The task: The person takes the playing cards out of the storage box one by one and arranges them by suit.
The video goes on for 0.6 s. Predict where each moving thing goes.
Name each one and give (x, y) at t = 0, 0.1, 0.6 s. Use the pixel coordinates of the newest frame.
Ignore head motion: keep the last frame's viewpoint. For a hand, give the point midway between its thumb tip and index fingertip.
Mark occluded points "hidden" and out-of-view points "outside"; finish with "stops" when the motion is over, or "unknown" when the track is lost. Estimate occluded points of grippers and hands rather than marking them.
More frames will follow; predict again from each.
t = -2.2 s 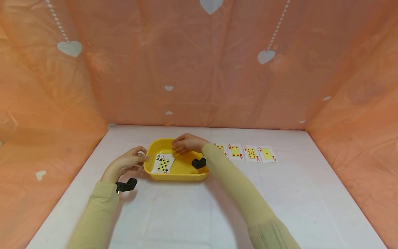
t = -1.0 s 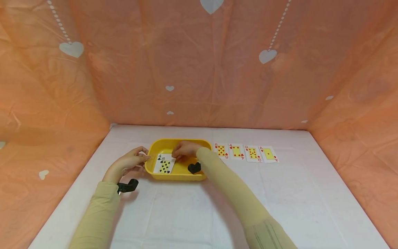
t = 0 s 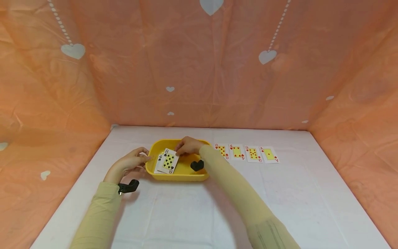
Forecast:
eight of spades card: (169, 160) (170, 159) (186, 144)
right hand: (173, 154) (174, 151) (189, 135)

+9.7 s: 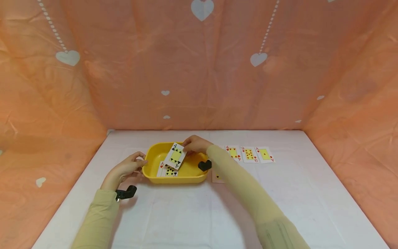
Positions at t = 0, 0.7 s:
four of spades card: (176, 156) (201, 144)
right hand: (180, 150) (203, 137)

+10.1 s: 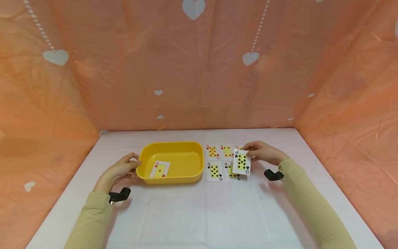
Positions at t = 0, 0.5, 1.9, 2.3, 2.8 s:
nine of spades card: (242, 162) (252, 171) stops
right hand: (242, 154) (250, 164) (249, 167) (248, 162) (241, 148)

